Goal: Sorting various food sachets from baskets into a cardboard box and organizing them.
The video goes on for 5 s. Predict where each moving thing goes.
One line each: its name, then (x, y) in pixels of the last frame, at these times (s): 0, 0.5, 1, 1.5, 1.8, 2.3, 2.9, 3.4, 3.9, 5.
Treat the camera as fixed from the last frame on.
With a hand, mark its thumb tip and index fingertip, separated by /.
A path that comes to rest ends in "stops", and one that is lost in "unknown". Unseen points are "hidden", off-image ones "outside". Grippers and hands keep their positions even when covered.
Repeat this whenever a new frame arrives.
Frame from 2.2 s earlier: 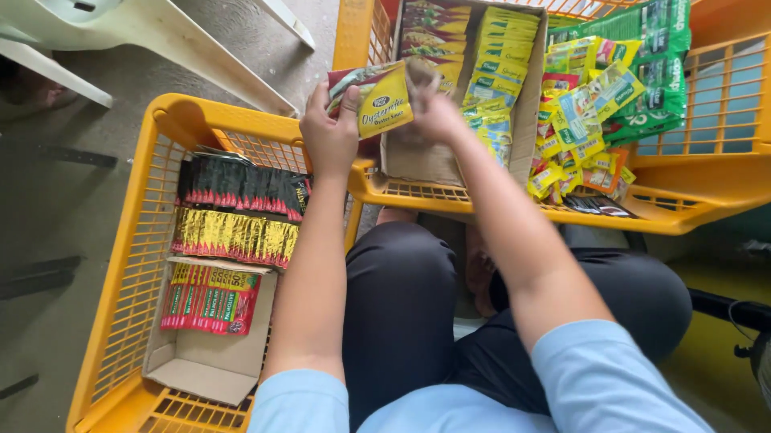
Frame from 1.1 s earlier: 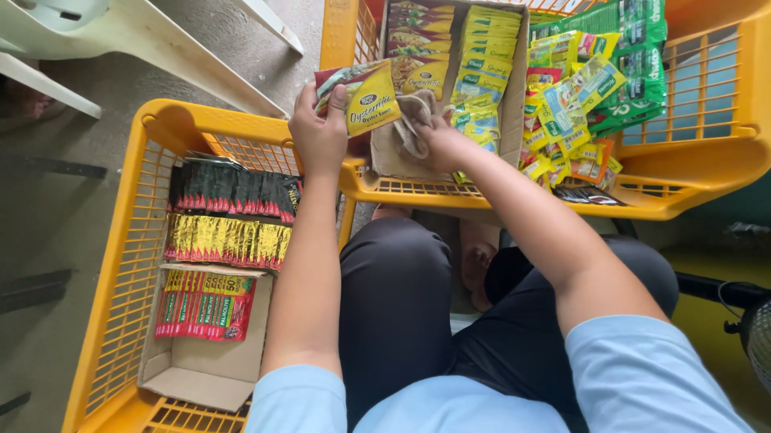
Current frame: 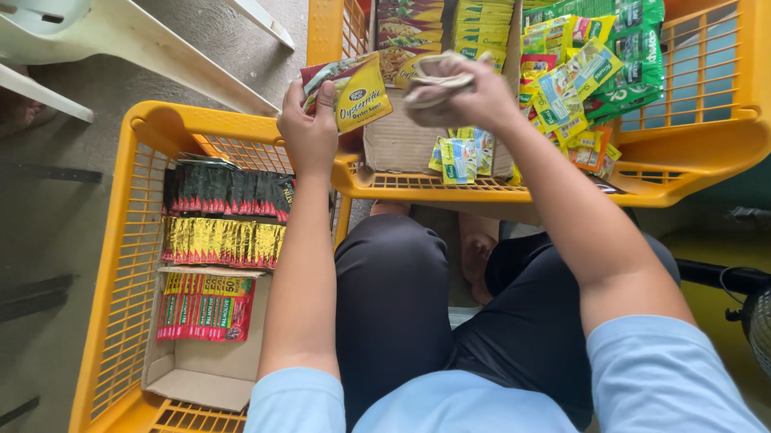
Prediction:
stack of yellow oyster sauce sachets: (349, 93) (348, 96) (346, 95) (345, 96) (346, 93) (346, 91) (345, 93) (345, 95) (339, 110) (276, 272)
beige cleaning cloth: (436, 91) (585, 163) (592, 144) (592, 144) (592, 144) (592, 144) (592, 144) (571, 165) (523, 133) (448, 143)
bunch of yellow-and-blue Knorr sachets: (463, 150) (463, 150) (472, 120) (462, 109) (470, 111) (572, 26) (582, 71) (586, 88) stops
left hand: (331, 79)/(320, 84) (328, 80)/(321, 84) (327, 82)/(316, 83) (325, 82)/(315, 83) (326, 81)/(316, 85) (328, 80)/(320, 85) (324, 79)/(317, 88) (326, 83)/(319, 91) (318, 99)/(308, 99) (254, 259)/(249, 250)
right hand: (438, 94)/(442, 76) (568, 150)/(564, 136) (451, 160)/(430, 160) (478, 136)/(431, 84) (482, 137)/(457, 104) (539, 48)/(565, 6) (559, 80)/(619, 13) (571, 162)/(562, 146) (527, 29)/(511, 6) (453, 162)/(441, 130)

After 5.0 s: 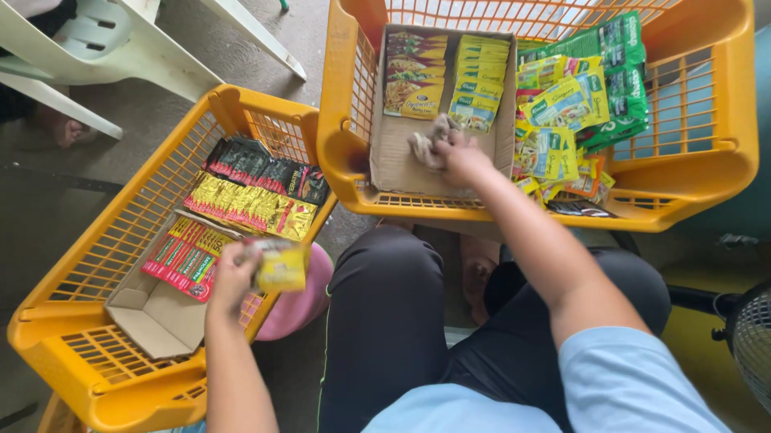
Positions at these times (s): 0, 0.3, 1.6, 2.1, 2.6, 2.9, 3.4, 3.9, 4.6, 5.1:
stack of yellow oyster sauce sachets: (277, 265) (283, 306) (307, 315) (306, 313) (308, 310) (312, 309) (316, 308) (319, 311) (326, 308) (331, 309)
beige cleaning cloth: (434, 142) (444, 127) (457, 125) (435, 172) (418, 173) (416, 190) (414, 190) (408, 183) (414, 136) (423, 140)
left hand: (258, 250)/(256, 243) (275, 289)/(274, 282) (304, 305)/(293, 294) (308, 307)/(299, 298) (310, 304)/(300, 296) (314, 303)/(303, 295) (318, 305)/(308, 297) (320, 305)/(311, 298) (323, 303)/(315, 295) (325, 303)/(319, 295)
right hand: (444, 176)/(434, 149) (459, 129)/(451, 121) (462, 148)/(459, 139) (449, 184)/(428, 175) (428, 181)/(405, 177) (417, 196)/(414, 198) (401, 192)/(384, 184) (400, 177)/(383, 165) (414, 136)/(408, 134) (419, 147)/(415, 128)

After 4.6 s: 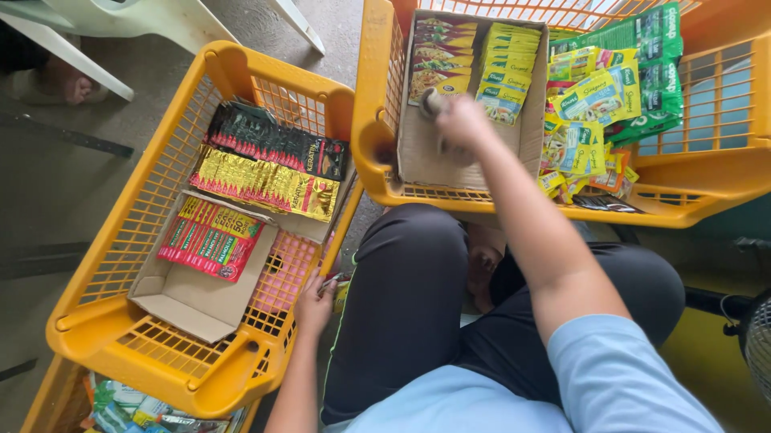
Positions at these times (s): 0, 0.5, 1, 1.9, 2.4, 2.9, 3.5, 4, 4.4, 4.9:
stack of yellow oyster sauce sachets: (337, 287) (343, 289) (344, 283) (332, 279) (194, 384) (156, 430) outside (169, 348) (357, 138) (508, 38)
beige cleaning cloth: (441, 117) (449, 121) (624, 103) hidden hidden hidden (608, 124) stops
orange basket of black, gold and red sachets: (217, 219) (221, 222) (232, 218) (261, 220) (274, 221) (267, 255) (250, 272) (227, 258) (201, 255) (201, 255)
left hand: (335, 282)/(327, 274) (337, 283)/(331, 275) (337, 279)/(329, 271) (317, 281)/(307, 279) (160, 404)/(170, 393) outside outside (146, 365)/(147, 371) (327, 133)/(329, 124) (493, 6)/(489, 15)
right hand: (443, 117)/(436, 114) (446, 129)/(443, 108) (588, 120)/(606, 104) (293, 107)/(311, 66) (308, 112)/(332, 86) (318, 153)/(340, 120) (305, 159)/(320, 128) (259, 129)/(249, 77) (484, 37)/(487, 19) (550, 57)/outside

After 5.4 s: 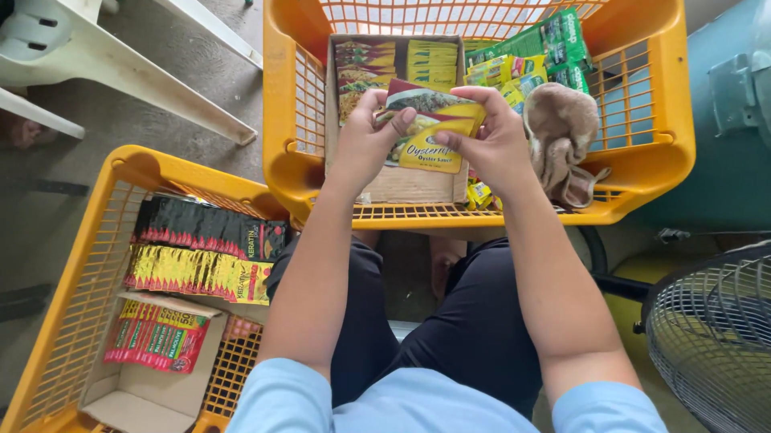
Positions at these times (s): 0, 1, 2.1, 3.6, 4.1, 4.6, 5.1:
stack of yellow oyster sauce sachets: (431, 127) (332, 58) (349, 70) (383, 103) (384, 101) (382, 104) (379, 106)
single yellow oyster sauce sachet: hidden (407, 127) hidden (381, 123) (382, 121) (379, 122) (376, 124)
left hand: (411, 111)/(403, 100) (297, 75)/(308, 62) (325, 62)/(320, 59) (368, 81)/(371, 75) (366, 80)/(370, 83) (357, 85)/(364, 90) (359, 71)/(365, 67)
right hand: (435, 137)/(450, 93) (413, 116)/(410, 112) (377, 85)/(381, 56) (394, 132)/(391, 96) (393, 130)/(393, 86) stops

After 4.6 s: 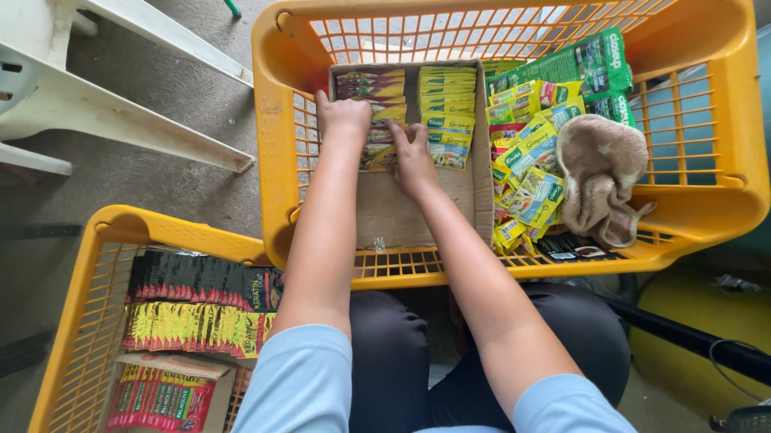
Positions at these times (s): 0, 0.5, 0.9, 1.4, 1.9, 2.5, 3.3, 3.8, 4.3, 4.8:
stack of yellow oyster sauce sachets: (381, 141) (378, 143) (379, 141) (381, 136) (380, 137) (379, 168) stops
beige cleaning cloth: (601, 174) (601, 174) (601, 174) (601, 174) (601, 174) (601, 174) (598, 156) (640, 174) (619, 199) (596, 247)
orange basket of black, gold and red sachets: (169, 361) (169, 361) (169, 361) (169, 361) (169, 361) (169, 361) (169, 361) (169, 361) (169, 361) (173, 384)
left hand: (353, 122)/(361, 125) (354, 107)/(361, 101) (357, 108)/(363, 93) (356, 116)/(360, 117) (357, 110)/(361, 109) (437, 403)/(436, 388) outside (418, 386)/(426, 383) (282, 380)/(241, 355) (305, 410)/(291, 373)
right hand: (392, 169)/(391, 120) (393, 166)/(391, 125) (390, 168)/(391, 120) (391, 160)/(397, 125) (400, 160)/(393, 121) (397, 177)/(395, 123) (586, 190)/(594, 178) (679, 181)/(690, 168) (614, 218)/(638, 211) (594, 245)/(607, 223)

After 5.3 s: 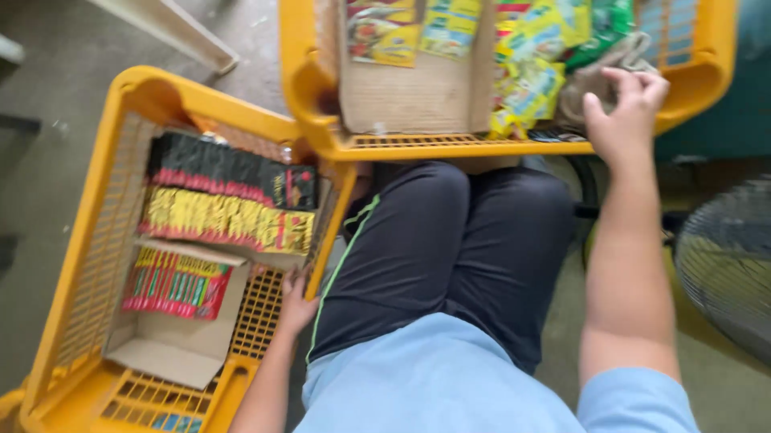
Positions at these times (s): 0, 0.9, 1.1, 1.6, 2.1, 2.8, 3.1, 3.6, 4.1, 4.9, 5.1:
beige cleaning cloth: (599, 82) (612, 111) (612, 111) (612, 111) (612, 111) (612, 111) (612, 111) (612, 111) (612, 111) (576, 130) (601, 148)
orange basket of black, gold and red sachets: (190, 255) (175, 243) stops
strip of green Closeup sachets: (608, 24) (608, 24) outside (570, 23) (584, 1) (595, 26) stops
single yellow-and-blue Knorr sachet: hidden hidden hidden hidden hidden (530, 82) (530, 82) (535, 80) (531, 33) (426, 226) (422, 220)
left hand: (318, 296)/(307, 262) (376, 196)/(382, 178) (478, 124)/(489, 96) (521, 91)/outside (523, 94)/(530, 30) (512, 76)/(521, 35) (507, 61)/(514, 56) (534, 73)/(541, 43) (537, 28)/(525, 9) (429, 222)/(436, 210) (422, 212)/(431, 193)
right hand: (591, 100)/(607, 77) (642, 17)/(676, 3) (594, 28)/(627, 6) (588, 92)/(594, 68) (635, 54)/(664, 27) (575, 255)/(577, 242) (575, 248)/(574, 236) (602, 261)/(601, 252) (596, 247)/(597, 232) (573, 139)/(584, 135) (646, 150)/(635, 148)

